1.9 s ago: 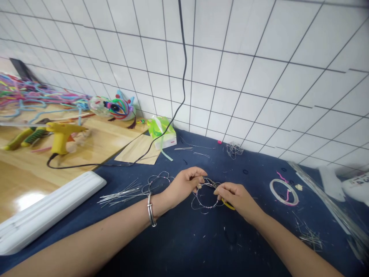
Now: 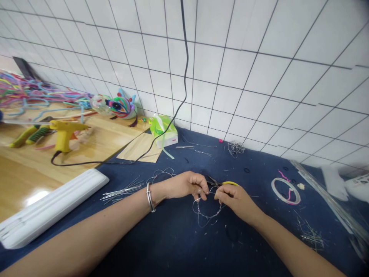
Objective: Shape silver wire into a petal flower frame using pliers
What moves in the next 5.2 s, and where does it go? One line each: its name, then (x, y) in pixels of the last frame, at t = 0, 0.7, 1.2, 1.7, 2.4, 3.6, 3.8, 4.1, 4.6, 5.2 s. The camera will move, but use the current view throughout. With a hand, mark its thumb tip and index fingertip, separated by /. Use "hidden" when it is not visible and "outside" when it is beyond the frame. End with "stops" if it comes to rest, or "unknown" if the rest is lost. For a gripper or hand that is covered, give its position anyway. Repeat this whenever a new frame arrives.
silver wire flower frame: (208, 205) (209, 203) (208, 200) (209, 201) (204, 202) (203, 206) (203, 210) (200, 211) (200, 211) (200, 197)
left hand: (206, 191)/(210, 194) (202, 193)/(204, 193) (206, 189)/(209, 188) (209, 185)/(211, 188) (209, 186)/(206, 189) (208, 189)/(205, 192) (208, 194)/(206, 196) (207, 195)/(206, 197) (206, 195)/(205, 197) (202, 182)/(202, 184)
right hand: (219, 194)/(217, 201) (220, 192)/(220, 200) (221, 190)/(221, 199) (222, 190)/(221, 199) (221, 190)/(218, 198) (238, 195)/(234, 194) (226, 193)/(220, 194) (218, 189)/(210, 191) (215, 185)/(207, 186) (226, 198)/(226, 183)

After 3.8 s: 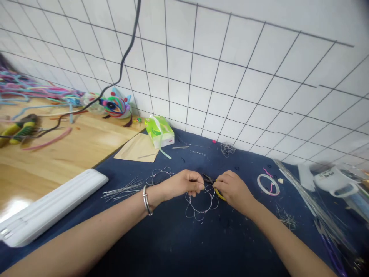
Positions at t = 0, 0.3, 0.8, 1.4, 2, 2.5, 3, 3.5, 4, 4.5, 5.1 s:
silver wire flower frame: (201, 201) (199, 202) (198, 202) (197, 191) (196, 188) (196, 192) stops
yellow-handled needle-nose pliers: (214, 186) (214, 186) (214, 186) (215, 184) (217, 178) (210, 184) stops
left hand: (205, 187)/(203, 190) (204, 188)/(203, 191) (203, 188)/(202, 191) (199, 178)/(199, 180) (197, 175)/(196, 178) (198, 177)/(195, 181) stops
right hand: (219, 187)/(214, 188) (213, 184)/(206, 186) (210, 180)/(203, 182) (219, 192)/(219, 179) (216, 186)/(217, 173) (216, 191)/(211, 180) stops

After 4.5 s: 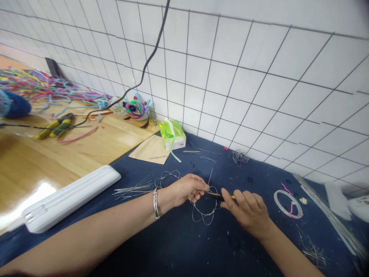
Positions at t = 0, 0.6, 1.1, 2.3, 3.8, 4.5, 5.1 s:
silver wire flower frame: (205, 205) (206, 205) (206, 202) (209, 197) (212, 211) (213, 219) (212, 220)
yellow-handled needle-nose pliers: (223, 197) (223, 197) (223, 196) (227, 201) (232, 184) (226, 185) (227, 185)
left hand: (209, 188)/(205, 192) (209, 187)/(206, 191) (210, 185)/(208, 189) (210, 186)/(210, 190) (214, 197)/(216, 198) (217, 206)/(217, 208) (213, 207)/(218, 207)
right hand: (228, 205)/(223, 193) (226, 205)/(224, 192) (225, 205)/(225, 192) (225, 205)/(225, 197) (227, 193)/(228, 185) (222, 191)/(220, 190) (222, 191)/(221, 192)

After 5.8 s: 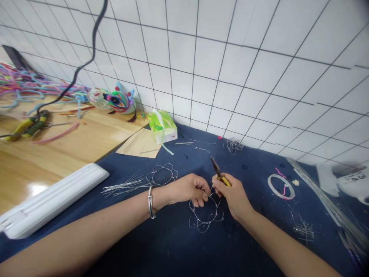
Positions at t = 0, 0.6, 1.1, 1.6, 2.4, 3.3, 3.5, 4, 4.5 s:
silver wire flower frame: (206, 211) (201, 190) (202, 187) (201, 190) (198, 200) (202, 189) (202, 188) (201, 190) (199, 199)
yellow-handled needle-nose pliers: (220, 175) (220, 186) (219, 185) (226, 180) (221, 187) (218, 185) (218, 185) (226, 178) (222, 185)
left hand: (207, 197)/(211, 198) (201, 177)/(203, 176) (201, 176)/(202, 174) (202, 177)/(202, 176) (201, 187)/(203, 183) (202, 177)/(203, 175) (201, 178)/(202, 175) (201, 179)/(203, 175) (200, 185)/(205, 179)
right hand: (215, 180)/(214, 180) (218, 193)/(219, 181) (219, 190)/(221, 179) (223, 184)/(224, 175) (222, 190)/(219, 185) (219, 190)/(220, 182) (219, 190)/(220, 181) (224, 182)/(224, 177) (223, 189)/(219, 186)

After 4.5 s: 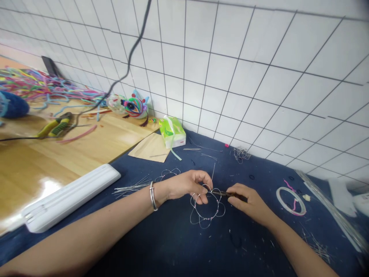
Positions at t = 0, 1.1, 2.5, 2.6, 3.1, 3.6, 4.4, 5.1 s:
silver wire flower frame: (207, 208) (203, 209) (202, 197) (202, 197) (205, 198) (211, 209) (216, 218) (217, 217)
left hand: (208, 194)/(213, 188) (208, 196)/(212, 191) (209, 179)/(208, 181) (209, 179)/(208, 182) (210, 177)/(209, 182) (215, 184)/(214, 189) (216, 191)/(216, 193) (214, 192)/(215, 188)
right hand: (231, 199)/(227, 196) (231, 196)/(228, 193) (227, 202)/(226, 195) (226, 202)/(226, 195) (226, 199)/(226, 190) (223, 203)/(223, 194) (227, 204)/(223, 195) (227, 204)/(223, 197)

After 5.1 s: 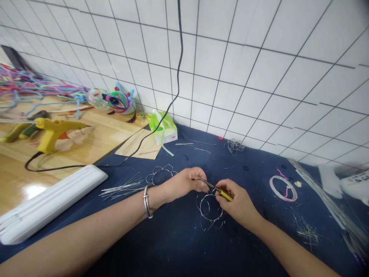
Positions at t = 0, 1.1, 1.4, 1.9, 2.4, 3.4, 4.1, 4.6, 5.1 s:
silver wire flower frame: (210, 210) (209, 210) (208, 210) (205, 203) (206, 201) (204, 204) (203, 207) stops
yellow-handled needle-nose pliers: (220, 192) (221, 190) (221, 190) (225, 189) (229, 197) (228, 198) (227, 202) (227, 202) (226, 206)
left hand: (207, 185)/(208, 182) (208, 184)/(208, 183) (206, 182)/(206, 181) (204, 178)/(204, 178) (204, 178)/(204, 178) (205, 180)/(206, 181) (205, 181)/(206, 182) (205, 183)/(206, 183) (204, 185)/(205, 187)
right hand: (221, 196)/(217, 190) (219, 197)/(217, 189) (219, 197)/(217, 189) (223, 195)/(222, 186) (229, 204)/(227, 193) (228, 205)/(226, 193) (227, 206)/(225, 197) (227, 209)/(224, 198) (225, 212)/(224, 203)

